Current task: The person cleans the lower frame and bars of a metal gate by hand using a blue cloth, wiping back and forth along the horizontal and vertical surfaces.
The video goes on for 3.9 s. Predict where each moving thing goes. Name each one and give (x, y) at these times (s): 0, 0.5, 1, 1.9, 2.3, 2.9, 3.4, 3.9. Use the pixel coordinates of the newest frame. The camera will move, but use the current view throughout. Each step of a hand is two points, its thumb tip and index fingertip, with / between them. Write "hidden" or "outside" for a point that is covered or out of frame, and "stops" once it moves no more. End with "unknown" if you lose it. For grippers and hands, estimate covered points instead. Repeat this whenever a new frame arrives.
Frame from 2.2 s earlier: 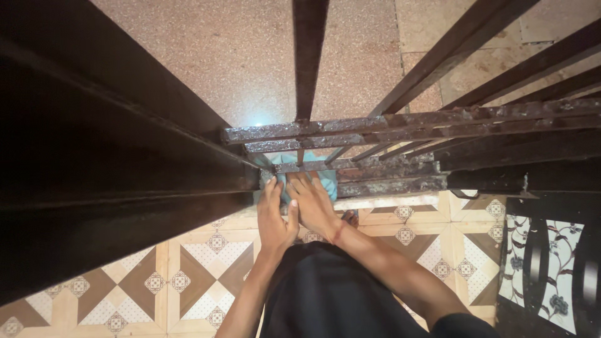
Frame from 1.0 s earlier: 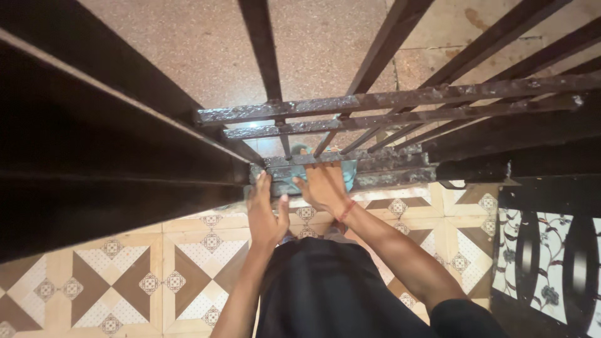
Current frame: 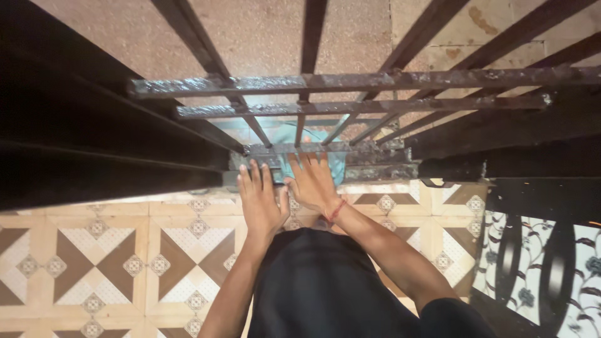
light blue cloth: (312, 158) (307, 170) (330, 159) (364, 154) (370, 155) (365, 153) (362, 156) (347, 162)
left hand: (284, 188)/(262, 166) (287, 188)/(267, 164) (284, 189)/(270, 160) (285, 190)/(268, 160) (282, 183)/(274, 162) (286, 183)/(269, 155) stops
right hand: (289, 178)/(293, 147) (285, 188)/(286, 157) (305, 176)/(313, 151) (332, 172)/(350, 148) (336, 170)/(354, 150) (328, 170)/(348, 147) (333, 166)/(351, 153) (325, 163)/(337, 155)

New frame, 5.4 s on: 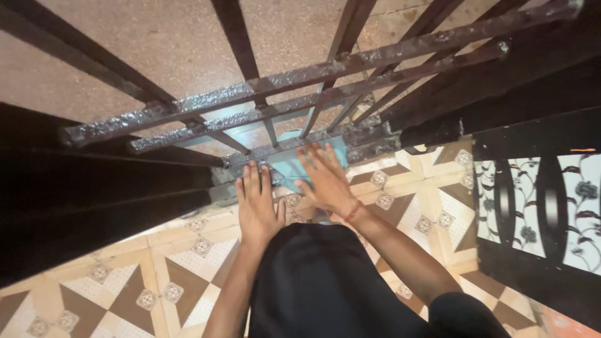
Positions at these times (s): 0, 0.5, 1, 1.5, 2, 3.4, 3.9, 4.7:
light blue cloth: (306, 160) (341, 153) (349, 147) (358, 145) (352, 145) (345, 150) (340, 160) (348, 160)
left hand: (286, 201)/(266, 167) (286, 195)/(261, 166) (287, 198)/(263, 165) (290, 197)/(263, 164) (289, 198)/(262, 164) (302, 196)/(278, 161) (295, 200)/(270, 163) (297, 200)/(272, 163)
right hand: (301, 180)/(308, 153) (320, 170)/(327, 149) (328, 162)/(335, 146) (335, 158)/(352, 140) (329, 157)/(347, 134) (321, 172)/(333, 145) (322, 175)/(334, 148) (329, 172)/(340, 147)

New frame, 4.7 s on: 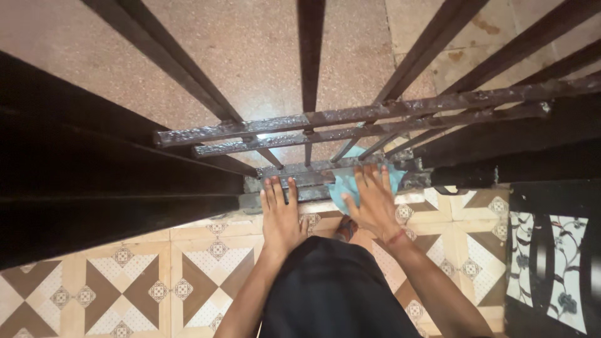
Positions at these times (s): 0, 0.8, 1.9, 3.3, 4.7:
light blue cloth: (363, 182) (368, 179) (375, 170) (354, 182) (361, 188)
right hand: (344, 192)/(357, 169) (343, 193)/(369, 166) (340, 185)/(361, 169) (343, 186)/(372, 161) (365, 191)/(360, 183)

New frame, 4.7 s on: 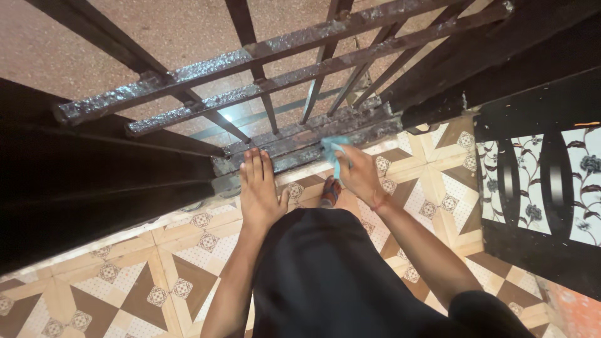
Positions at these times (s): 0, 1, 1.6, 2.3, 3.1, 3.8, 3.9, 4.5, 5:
light blue cloth: (335, 151) (365, 135) (371, 99) (378, 110) (352, 114) (363, 113) (367, 130) (330, 134) (334, 131)
left hand: (289, 189)/(261, 153) (290, 191)/(262, 152) (289, 188)/(261, 149) (289, 188)/(262, 151) (275, 167)/(261, 150) (277, 171)/(251, 145) (280, 173)/(250, 145) stops
right hand: (340, 153)/(334, 147) (381, 132)/(389, 118) (355, 126)/(359, 108) (367, 133)/(360, 106) (350, 143)/(339, 114) (354, 143)/(351, 109) (355, 159)/(352, 123) (323, 146)/(317, 129) (329, 150)/(320, 122)

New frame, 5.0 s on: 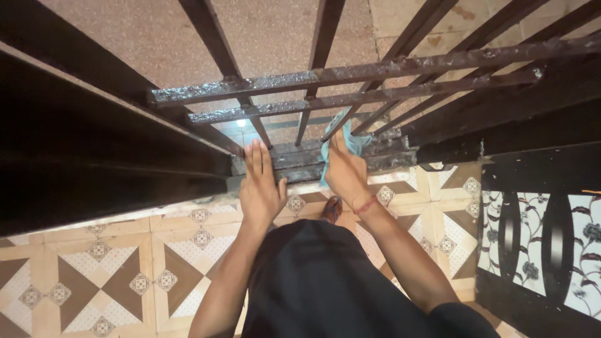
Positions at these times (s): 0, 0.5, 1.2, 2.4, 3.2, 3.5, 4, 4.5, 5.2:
light blue cloth: (342, 144) (343, 147) (310, 159) (311, 143) (313, 144) (315, 147) (297, 151) (297, 150) (290, 163)
left hand: (284, 178)/(261, 142) (283, 178)/(259, 141) (282, 176)/(260, 139) (282, 178)/(257, 139) (286, 183)/(260, 141) (288, 182)/(261, 140) (282, 183)/(261, 139) (282, 183)/(263, 142) (286, 202)/(272, 176)
right hand: (334, 161)/(330, 133) (332, 174)/(330, 140) (323, 171)/(319, 139) (299, 157)/(304, 127) (298, 156)/(302, 125) (304, 159)/(304, 126) (296, 184)/(285, 147) (285, 170)/(281, 137) (292, 189)/(277, 157)

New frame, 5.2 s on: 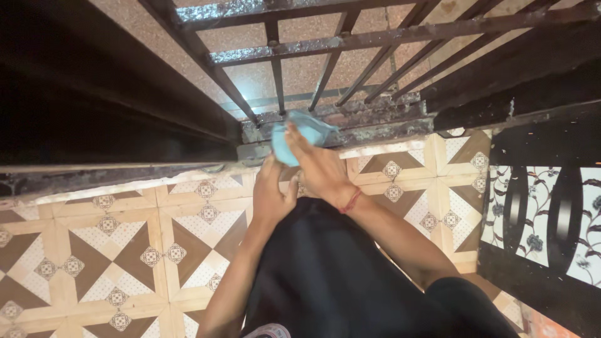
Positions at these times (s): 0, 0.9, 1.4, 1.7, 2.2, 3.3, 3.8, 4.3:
light blue cloth: (300, 137) (292, 136) (273, 138) (262, 136) (272, 135) (333, 133) (378, 125) (277, 139)
left hand: (296, 177)/(281, 151) (282, 170)/(273, 153) (262, 173)/(247, 157) (269, 172)/(248, 150) (281, 156)/(260, 132) (290, 187)/(286, 178) (293, 188)/(292, 178) (285, 186)/(282, 173)
right hand: (302, 164)/(287, 130) (293, 170)/(275, 145) (269, 168)/(257, 134) (259, 155)/(252, 129) (267, 156)/(263, 134) (333, 161)/(318, 138) (381, 142)/(375, 134) (280, 170)/(267, 150)

